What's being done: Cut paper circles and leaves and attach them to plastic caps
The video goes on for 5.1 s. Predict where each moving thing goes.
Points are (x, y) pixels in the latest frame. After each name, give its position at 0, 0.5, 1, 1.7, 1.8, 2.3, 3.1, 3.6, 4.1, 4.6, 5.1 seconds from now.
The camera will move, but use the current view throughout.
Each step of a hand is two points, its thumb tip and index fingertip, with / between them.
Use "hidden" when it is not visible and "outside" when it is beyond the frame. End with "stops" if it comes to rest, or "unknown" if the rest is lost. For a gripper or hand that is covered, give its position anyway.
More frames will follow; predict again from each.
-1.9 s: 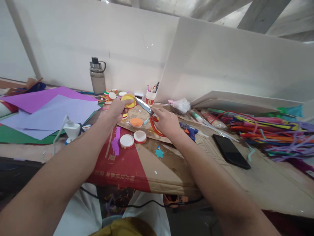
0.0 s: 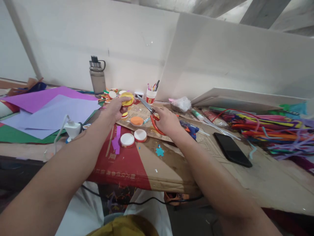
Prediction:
red and yellow handled scissors: (153, 112) (151, 112) (152, 112) (153, 112) (153, 112) (154, 112) (154, 122) (153, 117) (154, 121) stops
round cap with yellow paper circle: (127, 99) (127, 100) (129, 100) (128, 101) (129, 101) (128, 100) (135, 102) (137, 103) (139, 108) (136, 108) (134, 106)
left hand: (132, 100)/(130, 98) (133, 100)/(130, 98) (135, 101)/(132, 98) (133, 97)/(131, 98) (133, 98)/(130, 99) (133, 97)/(130, 98) (140, 105)/(139, 102) (139, 107)/(140, 103) (139, 111)/(141, 108) (138, 103)/(136, 107) (134, 105)/(133, 103)
right hand: (155, 117)/(151, 107) (153, 117)/(150, 107) (159, 117)/(151, 107) (160, 117)/(152, 108) (160, 118)/(152, 108) (161, 117)/(153, 106) (157, 125)/(157, 123) (152, 120)/(152, 117) (155, 127)/(156, 123) stops

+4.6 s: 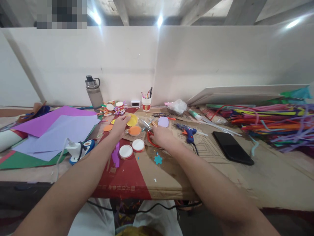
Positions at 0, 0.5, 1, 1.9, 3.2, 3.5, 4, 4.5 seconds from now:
red and yellow handled scissors: (150, 130) (149, 130) (149, 130) (148, 128) (147, 137) stops
round cap with yellow paper circle: (132, 120) (130, 118) (129, 122) (123, 118) (122, 118) (126, 121) (129, 121) (132, 121)
red and white cap with orange circle: (135, 131) (135, 131) (135, 131) (135, 131) (134, 121) stops
left hand: (133, 115)/(132, 118) (130, 117)/(129, 115) (129, 124)/(128, 120) (123, 119)/(122, 116) (122, 120)/(121, 118) (126, 122)/(124, 120) (130, 122)/(132, 119) (131, 120)/(135, 120)
right hand: (152, 136)/(153, 132) (153, 136)/(154, 132) (152, 137)/(154, 132) (147, 130)/(149, 128) (137, 121)/(135, 119) (138, 120)/(137, 114) (134, 126)/(136, 116) (133, 126)/(137, 114)

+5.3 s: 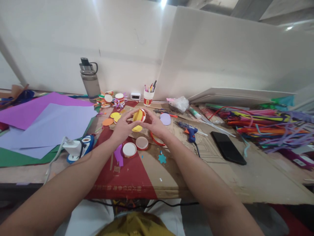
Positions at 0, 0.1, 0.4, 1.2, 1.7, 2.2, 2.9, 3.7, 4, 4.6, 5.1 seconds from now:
red and white cap with orange circle: (143, 115) (143, 116) (139, 120) (134, 118) (135, 121) (135, 119) (134, 122) (134, 122) (133, 122) (131, 113) (133, 111)
left hand: (140, 122)/(139, 111) (140, 122)/(137, 110) (140, 118)/(138, 112) (127, 107)/(140, 112) (131, 110)/(139, 114) (131, 109)/(140, 112) (131, 108)/(141, 115) (130, 108)/(141, 115) (131, 108)/(141, 114) (136, 121)/(135, 113) (133, 120)/(133, 113)
right hand: (138, 123)/(139, 109) (138, 123)/(137, 111) (138, 124)/(137, 110) (139, 120)/(134, 113) (138, 126)/(133, 117) (142, 124)/(139, 109) (140, 129)/(135, 113) (138, 131)/(135, 114) (138, 130)/(135, 114) (133, 129)/(132, 107) (135, 121)/(139, 112)

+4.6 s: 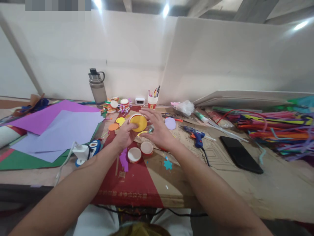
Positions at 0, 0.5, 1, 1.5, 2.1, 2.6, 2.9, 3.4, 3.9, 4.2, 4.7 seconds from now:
round cap with yellow paper circle: (138, 123) (137, 122) (138, 121) (144, 121) (146, 119) (140, 126) (141, 125) (141, 125) (143, 126) (138, 121) (138, 119)
red and white cap with orange circle: (135, 118) (138, 116) (137, 115) (141, 117) (135, 118) (136, 126) (137, 126) (137, 126) (138, 127) (136, 116) (141, 114)
left hand: (141, 126)/(140, 118) (138, 125)/(138, 117) (137, 123)/(140, 113) (139, 116)/(143, 107) (131, 110)/(139, 113) (135, 112)/(142, 123) (136, 111)/(144, 122) (134, 112)/(141, 128) (144, 119)/(143, 125) (138, 127)/(140, 120) (142, 124)/(141, 120)
right hand: (138, 134)/(137, 113) (139, 126)/(143, 117) (143, 125)/(144, 114) (141, 127)/(148, 113) (147, 126)/(146, 111) (145, 134)/(134, 121) (141, 132)/(135, 118) (138, 136)/(138, 116) (140, 134)/(138, 118) (138, 131)/(142, 110) (142, 123)/(142, 116)

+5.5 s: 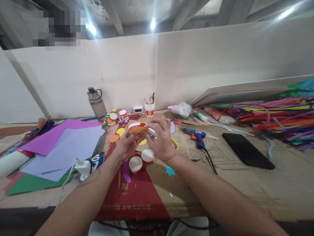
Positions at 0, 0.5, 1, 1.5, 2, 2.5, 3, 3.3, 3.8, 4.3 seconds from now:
left hand: (135, 133)/(137, 129) (136, 134)/(138, 125) (137, 133)/(138, 129) (132, 127)/(137, 126) (135, 128)/(137, 127) (139, 130)/(140, 127) (136, 128)/(137, 128) stops
right hand: (147, 129)/(144, 127) (144, 130)/(147, 124) (145, 128)/(146, 127) (147, 125)/(150, 126) (146, 127)/(150, 128) (146, 129)/(150, 129) (145, 129)/(149, 129) (145, 130)/(149, 130) (142, 129)/(147, 126) (141, 133)/(144, 130)

